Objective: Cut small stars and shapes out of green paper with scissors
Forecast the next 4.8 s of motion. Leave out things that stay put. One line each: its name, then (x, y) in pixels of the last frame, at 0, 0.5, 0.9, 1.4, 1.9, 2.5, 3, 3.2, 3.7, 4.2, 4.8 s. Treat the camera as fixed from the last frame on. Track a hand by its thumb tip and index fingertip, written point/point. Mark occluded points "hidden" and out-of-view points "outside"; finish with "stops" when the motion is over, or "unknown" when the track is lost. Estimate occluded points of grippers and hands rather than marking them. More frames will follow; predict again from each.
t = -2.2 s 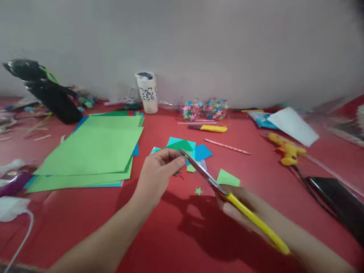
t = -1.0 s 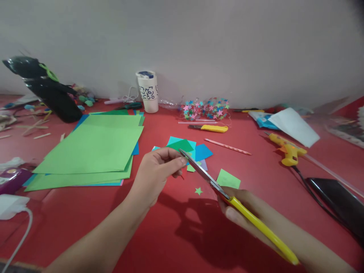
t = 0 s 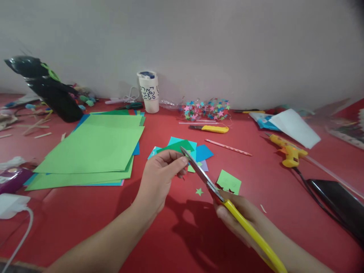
yellow-handled scissors: (221, 199) (222, 198) (223, 199) (235, 184) (238, 178) (219, 184) (227, 166) (221, 169) (223, 165) (239, 162) (233, 171)
green paper square with drawn stars: (229, 183) (229, 183) (229, 183) (229, 183) (229, 183) (229, 183) (229, 183) (229, 183) (229, 183) (222, 202) (219, 200)
tiny green paper heart cutout: (185, 154) (185, 154) (185, 154) hidden hidden (179, 163) (180, 205) (181, 224) (178, 232) stops
left hand: (189, 159)/(186, 164) (189, 158)/(185, 163) (188, 159)/(186, 163) (197, 171)/(195, 175) (193, 188)/(198, 193) (186, 155)/(183, 163) (185, 166)/(181, 174) (187, 221)/(195, 227) (198, 182)/(200, 187) (212, 193)/(207, 196) (209, 198)/(206, 196)
right hand: (210, 202)/(226, 215) (213, 204)/(226, 217) (217, 203)/(229, 216) (229, 189)/(235, 204) (228, 181)/(244, 195) (219, 193)/(229, 187) (233, 175)/(235, 172) (232, 178)/(232, 174) (229, 184)/(231, 177) (222, 185)/(231, 180) (223, 189)/(229, 184)

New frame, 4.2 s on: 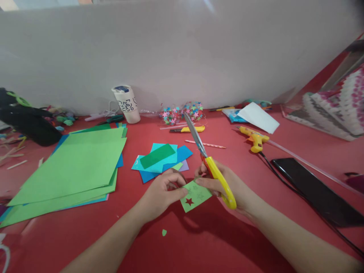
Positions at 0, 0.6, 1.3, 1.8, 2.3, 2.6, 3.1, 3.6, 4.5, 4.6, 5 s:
yellow-handled scissors: (206, 158) (203, 166) (204, 187) (201, 191) (201, 191) stops
green paper square with drawn stars: (195, 195) (192, 194) (142, 148) (155, 152) stops
left hand: (188, 189)/(184, 193) (187, 195)/(184, 193) (146, 154)/(143, 155) (156, 160)/(155, 161) (158, 162)/(157, 163) (160, 162)/(159, 164) stops
right hand: (195, 180)/(203, 174) (196, 184)/(201, 178) (194, 200)/(208, 203) (192, 200)/(207, 208) (192, 200)/(208, 209) (190, 199)/(207, 210) (188, 199)/(205, 209) stops

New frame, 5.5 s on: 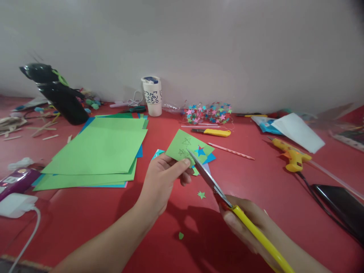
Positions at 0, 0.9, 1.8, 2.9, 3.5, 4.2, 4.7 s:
left hand: (191, 160)/(192, 165) (188, 158)/(188, 158) (191, 158)/(192, 158) (194, 163)/(193, 163) (183, 151)/(178, 155) (185, 154)/(182, 162) (184, 154)/(179, 164)
right hand: (219, 206)/(229, 221) (230, 214)/(237, 224) (221, 209)/(232, 224) (215, 205)/(229, 217) (215, 208)/(229, 219) (219, 213)/(228, 223) (218, 211)/(228, 222)

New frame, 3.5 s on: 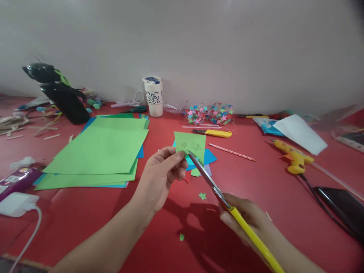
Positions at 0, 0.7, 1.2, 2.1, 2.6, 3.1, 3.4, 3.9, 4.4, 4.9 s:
green paper square with drawn stars: (190, 147) (196, 150) stops
left hand: (184, 151)/(179, 155) (186, 155)/(183, 163) (185, 155)/(180, 165) stops
right hand: (216, 209)/(230, 221) (220, 215)/(229, 225) (220, 213)/(230, 224) (221, 215)/(232, 227) (221, 214)/(232, 226) (220, 210)/(234, 224) stops

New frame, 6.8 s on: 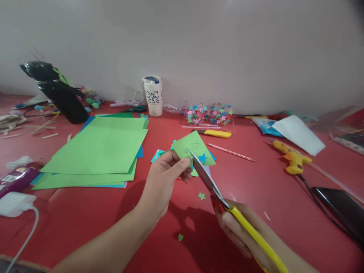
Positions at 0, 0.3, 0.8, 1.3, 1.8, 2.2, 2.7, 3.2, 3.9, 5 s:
left hand: (190, 158)/(190, 162) (191, 158)/(191, 162) (191, 159)/(190, 164) (191, 159)/(188, 165) (190, 158)/(189, 163) (185, 154)/(180, 158) (185, 157)/(181, 158) (182, 154)/(182, 158) (183, 153)/(182, 157) (185, 155)/(182, 160)
right hand: (221, 209)/(229, 229) (220, 210)/(230, 228) (219, 208)/(227, 228) (216, 206)/(226, 227) (218, 208)/(229, 228) (216, 209)/(228, 224) (213, 208)/(227, 222) (214, 211)/(227, 223) (219, 209)/(234, 224) (220, 214)/(233, 226)

